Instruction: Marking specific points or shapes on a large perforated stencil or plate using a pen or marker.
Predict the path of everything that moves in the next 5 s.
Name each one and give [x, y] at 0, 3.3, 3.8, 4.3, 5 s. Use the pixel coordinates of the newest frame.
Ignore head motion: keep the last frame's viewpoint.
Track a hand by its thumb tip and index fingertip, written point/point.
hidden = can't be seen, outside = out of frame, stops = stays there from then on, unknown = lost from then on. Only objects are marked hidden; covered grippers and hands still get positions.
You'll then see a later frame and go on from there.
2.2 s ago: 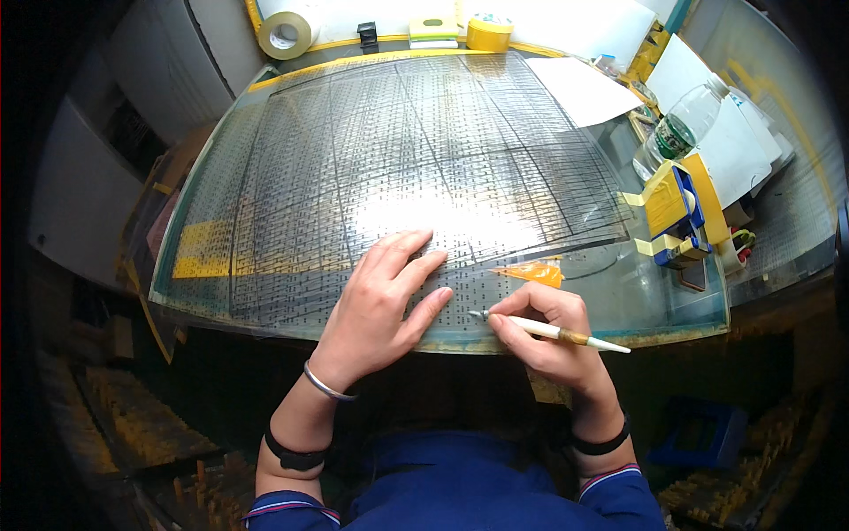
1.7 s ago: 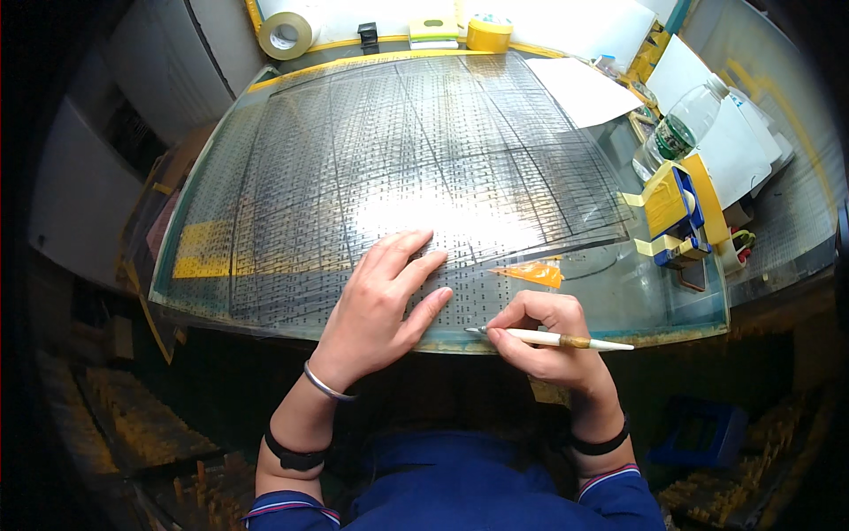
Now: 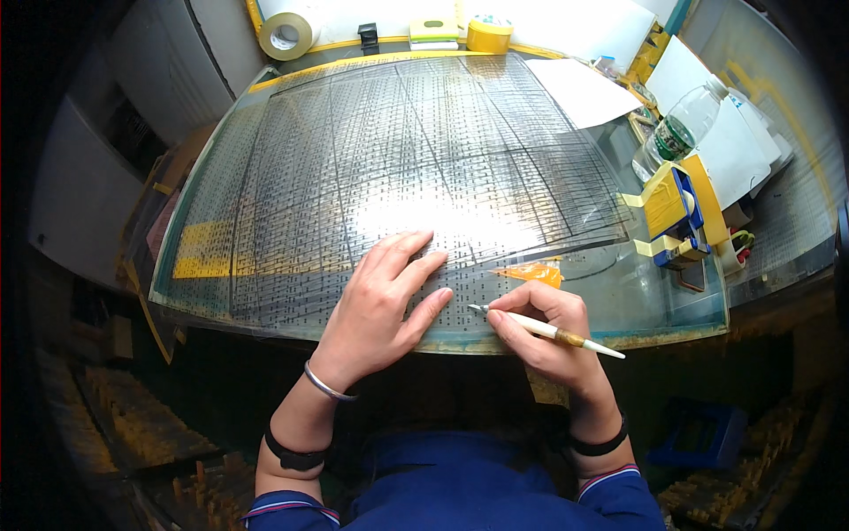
right hand: [493, 319]/[497, 317] [491, 318]/[495, 316] [493, 318]/[498, 319] [494, 326]/[501, 325] [520, 291]/[511, 274]

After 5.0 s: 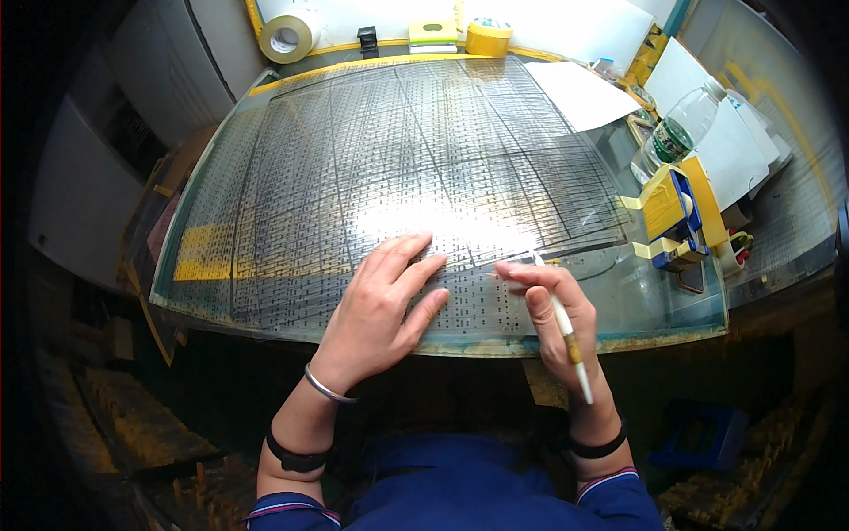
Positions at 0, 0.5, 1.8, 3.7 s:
white pen-shaped craft knife: [565, 328] [571, 335] [550, 337] [543, 340]
right hand: [517, 293]/[509, 277] [526, 305]/[509, 310] [492, 323]/[493, 316] [487, 327]/[486, 317]

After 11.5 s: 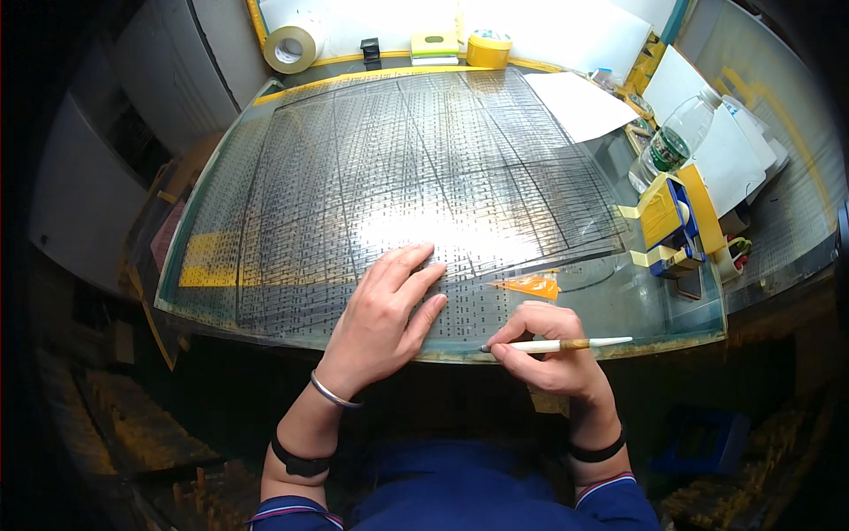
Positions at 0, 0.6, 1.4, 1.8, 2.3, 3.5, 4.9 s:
white pen-shaped craft knife: [554, 345] [547, 344] [517, 377] [505, 351] [514, 365] [544, 351] [571, 325]
right hand: [496, 351]/[500, 348] [491, 336]/[495, 331] [475, 372]/[466, 373] [474, 343]/[471, 336] [478, 365]/[468, 352] [496, 339]/[489, 340] [528, 292]/[527, 285]

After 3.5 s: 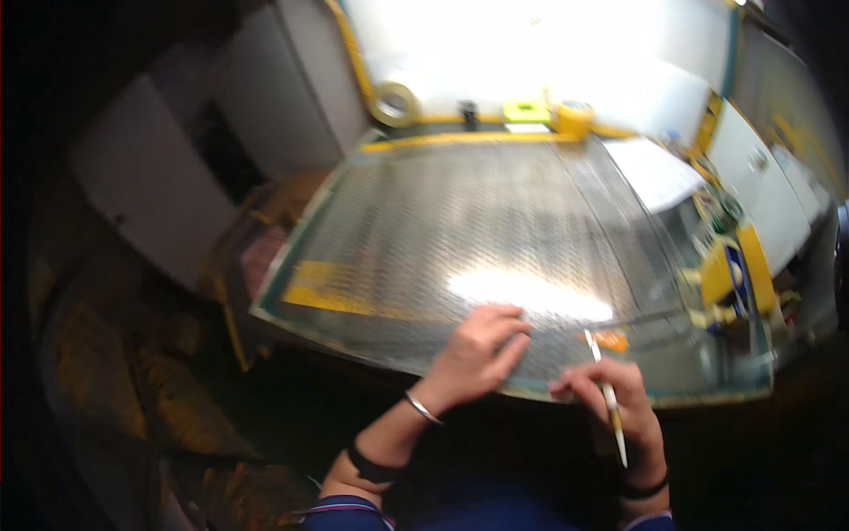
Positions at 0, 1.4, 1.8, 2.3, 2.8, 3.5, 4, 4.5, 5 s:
white pen-shaped craft knife: [609, 396] [634, 375] [632, 377] [630, 379] [630, 382] [629, 394] [621, 392] stops
large transparent patterned stencil sheet: [458, 259] [458, 259] [487, 269] [488, 275] [491, 281] [493, 270] stops
left hand: [521, 342]/[524, 328] [523, 412]/[547, 347] [523, 407]/[545, 350] [518, 411]/[539, 355] [516, 418]/[539, 361] [536, 382]/[546, 342] unknown
right hand: [571, 383]/[565, 384] [601, 345]/[600, 339] [598, 349]/[599, 341] [595, 353]/[597, 345] [596, 353]/[598, 345] [579, 384]/[579, 382] [572, 385]/[578, 384] [572, 387]/[578, 387] unknown

